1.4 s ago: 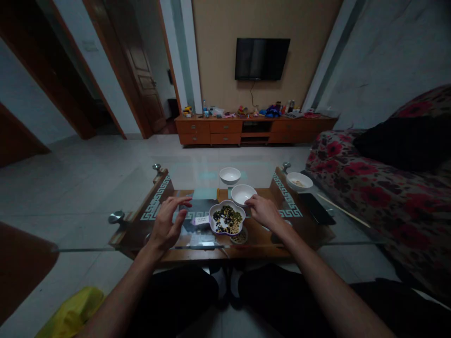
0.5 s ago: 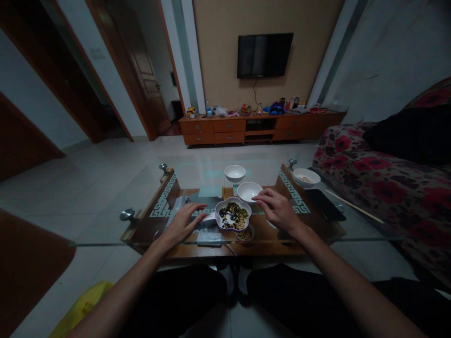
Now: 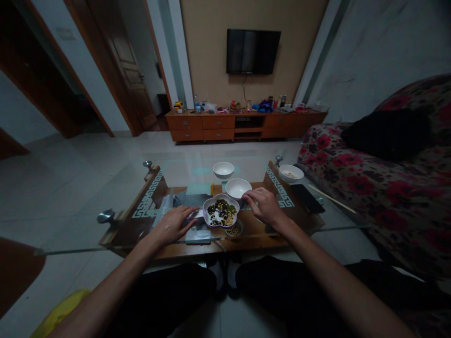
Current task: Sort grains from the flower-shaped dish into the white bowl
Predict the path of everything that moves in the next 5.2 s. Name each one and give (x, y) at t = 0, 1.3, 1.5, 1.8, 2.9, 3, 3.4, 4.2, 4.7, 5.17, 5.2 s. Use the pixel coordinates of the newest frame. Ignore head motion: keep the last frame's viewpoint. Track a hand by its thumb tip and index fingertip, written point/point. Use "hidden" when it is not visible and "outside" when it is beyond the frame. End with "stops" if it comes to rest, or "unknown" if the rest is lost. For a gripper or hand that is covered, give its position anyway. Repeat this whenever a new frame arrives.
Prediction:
small purple spoon: (243, 198) (227, 209) (227, 199) (228, 207) (241, 195) (239, 196) (238, 202) (231, 206) (244, 193) (233, 205) (233, 205)
left hand: (197, 220)/(199, 211) (195, 218)/(200, 212) (195, 218)/(200, 212) (195, 218)/(200, 212) (240, 328)/(236, 316) outside/(236, 337) outside/(227, 334) outside/(228, 328) stops
right hand: (244, 196)/(243, 203) (227, 209)/(226, 210) (229, 200)/(226, 202) (232, 206)/(229, 208) (238, 198)/(240, 200) (237, 199)/(238, 201) (236, 204)/(236, 205) (229, 210)/(228, 210) (242, 195)/(242, 194) (233, 208)/(230, 208) (233, 209)/(230, 208)

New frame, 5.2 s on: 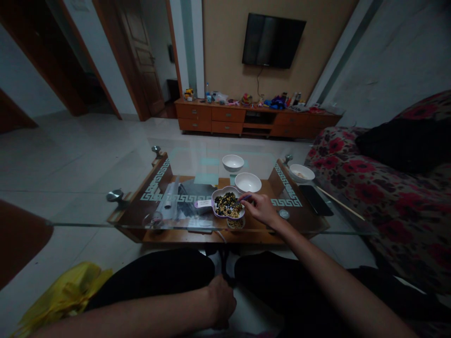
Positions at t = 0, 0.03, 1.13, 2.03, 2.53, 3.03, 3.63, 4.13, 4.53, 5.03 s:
small purple spoon: (242, 198) (242, 198) (241, 200) (247, 199) (243, 197) (234, 203) (235, 202) (258, 183) (250, 192) (246, 199)
left hand: (226, 333)/(224, 309) (226, 333)/(224, 309) (228, 331)/(224, 307) (228, 326)/(222, 302) stops
right hand: (242, 201)/(238, 201) (242, 202)/(238, 201) (242, 201)/(237, 202) (251, 200)/(245, 199) (243, 203)/(238, 203) (236, 208)/(232, 207) (235, 207)/(231, 207) (262, 186)/(259, 185) (251, 190)/(247, 192) (246, 201)/(244, 201)

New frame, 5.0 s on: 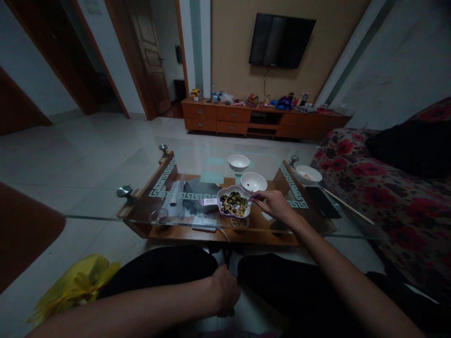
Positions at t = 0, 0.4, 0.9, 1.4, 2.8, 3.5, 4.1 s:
small purple spoon: (251, 198) (246, 193) (244, 196) (258, 183) (245, 195) (245, 194) (246, 191)
right hand: (252, 200)/(249, 200) (245, 196)/(242, 195) (244, 198)/(241, 196) (258, 184)/(256, 184) (245, 196)/(242, 195) (246, 196)/(243, 195) (249, 191)/(246, 191)

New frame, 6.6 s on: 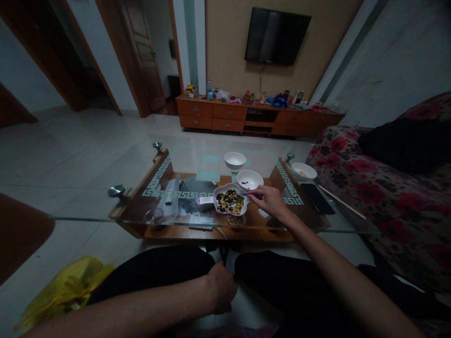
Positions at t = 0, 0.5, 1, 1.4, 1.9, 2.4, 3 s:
right hand: (250, 195)/(247, 196) (248, 197)/(245, 198) (253, 192)/(251, 193) (249, 197)/(245, 198) (248, 197)/(245, 197) (252, 190)/(249, 190) (239, 197)/(235, 196)

